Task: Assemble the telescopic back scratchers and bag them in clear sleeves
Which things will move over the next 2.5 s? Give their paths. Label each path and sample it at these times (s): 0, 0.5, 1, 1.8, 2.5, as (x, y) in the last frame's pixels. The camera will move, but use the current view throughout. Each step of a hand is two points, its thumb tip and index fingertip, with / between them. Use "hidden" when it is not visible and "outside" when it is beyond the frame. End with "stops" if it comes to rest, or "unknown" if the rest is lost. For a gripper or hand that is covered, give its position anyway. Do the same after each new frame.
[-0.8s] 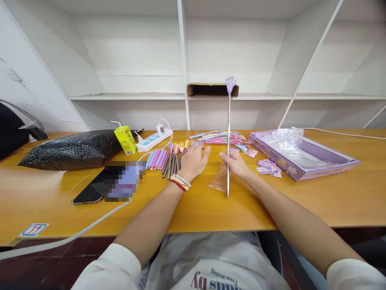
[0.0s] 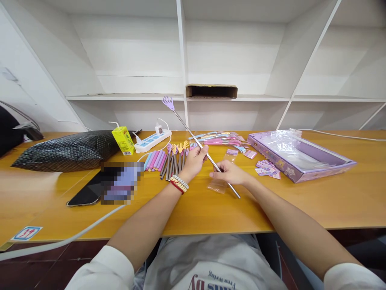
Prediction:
telescopic back scratcher with purple claw: (201, 147) (194, 155) (186, 152) (212, 153) (206, 149)
left hand: (208, 145)/(205, 154) (177, 138)/(167, 132) (140, 139)/(133, 138) (198, 146)/(196, 141) (211, 150)/(212, 154)
right hand: (211, 176)/(222, 176) (215, 175)/(224, 176) (225, 164)/(233, 167) (222, 160)/(226, 167) (216, 158)/(218, 165)

